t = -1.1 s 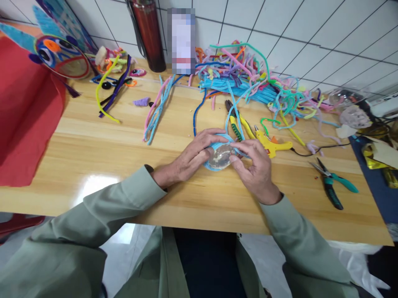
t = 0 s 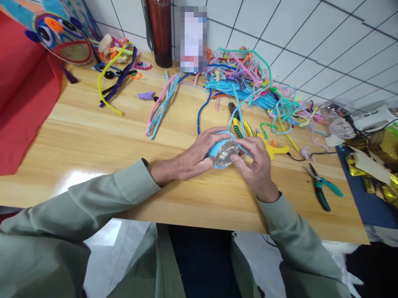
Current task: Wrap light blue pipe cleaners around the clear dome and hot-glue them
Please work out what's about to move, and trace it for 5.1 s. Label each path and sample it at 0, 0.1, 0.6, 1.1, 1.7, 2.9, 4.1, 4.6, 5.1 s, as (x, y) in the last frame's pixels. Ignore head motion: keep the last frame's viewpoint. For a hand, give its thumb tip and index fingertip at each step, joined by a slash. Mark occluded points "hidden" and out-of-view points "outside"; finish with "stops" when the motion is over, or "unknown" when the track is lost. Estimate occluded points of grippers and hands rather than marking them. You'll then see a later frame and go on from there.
left hand: (218, 164)/(234, 138) (218, 165)/(234, 138) (215, 163)/(232, 139) (212, 165)/(232, 139) (218, 159)/(233, 144) (216, 147)/(222, 149) (214, 148)/(218, 150) (213, 150)/(221, 149) (219, 147)/(216, 146)
right hand: (231, 154)/(231, 142) (230, 154)/(230, 141) (229, 155)/(229, 141) (230, 159)/(229, 142) (228, 159)/(229, 141) (225, 161)/(226, 144) (240, 153)/(230, 150) (238, 154)/(229, 148) (236, 156)/(224, 151)

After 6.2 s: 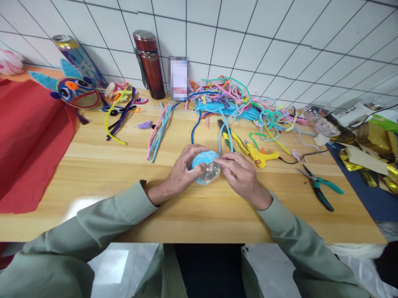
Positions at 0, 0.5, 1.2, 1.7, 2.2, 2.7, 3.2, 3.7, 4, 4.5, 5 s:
clear dome wrapped with light blue pipe cleaners: (206, 167) (205, 168) (204, 167) (203, 167) (205, 168) (205, 168) (205, 168) (205, 166) (199, 156) (206, 168) (207, 165)
yellow hot glue gun: (259, 156) (259, 156) (259, 156) (259, 156) (259, 156) (259, 156) (259, 156) (259, 156) (259, 156) (257, 156) (283, 151)
left hand: (209, 165)/(208, 153) (206, 165)/(207, 154) (201, 168)/(204, 155) (203, 168)/(208, 154) (204, 168)/(209, 154) (206, 166)/(210, 154) (204, 165)/(207, 153) (203, 162)/(206, 151) (191, 149)/(191, 141) (197, 159)/(198, 151) (201, 160)/(203, 151)
right hand: (225, 163)/(210, 160) (225, 164)/(212, 163) (223, 168)/(209, 164) (224, 167)/(210, 162) (225, 168)/(214, 164) (227, 166)/(212, 159) (223, 164)/(207, 161) (229, 152)/(216, 148) (260, 137)/(250, 128) (270, 159)/(258, 150) (270, 156)/(270, 152)

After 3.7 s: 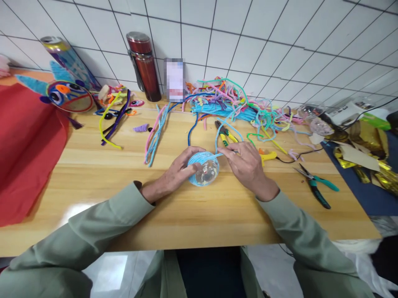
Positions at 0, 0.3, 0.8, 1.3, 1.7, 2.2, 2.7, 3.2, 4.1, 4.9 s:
clear dome wrapped with light blue pipe cleaners: (203, 169) (197, 159) (205, 170) (205, 168) (205, 168) (204, 168) (204, 168) (204, 169) (201, 163) (202, 162)
yellow hot glue gun: (264, 156) (264, 156) (255, 156) (280, 151) (246, 164) (244, 166) (244, 166) (243, 169) (244, 173) (240, 178)
left hand: (202, 165)/(205, 154) (189, 152)/(189, 143) (196, 162)/(197, 154) (200, 163)/(202, 154) (202, 165)/(203, 153) (203, 167)/(204, 154) (203, 167)/(205, 153) (203, 167)/(205, 153) (198, 161)/(197, 149) (198, 161)/(198, 148)
right hand: (227, 153)/(214, 150) (257, 138)/(248, 130) (268, 159)/(255, 151) (268, 156)/(268, 153) (237, 171)/(238, 170) (236, 173)/(238, 175) (235, 174)/(237, 177) (236, 177)/(238, 180) (235, 178)/(236, 179) (232, 182)/(231, 178)

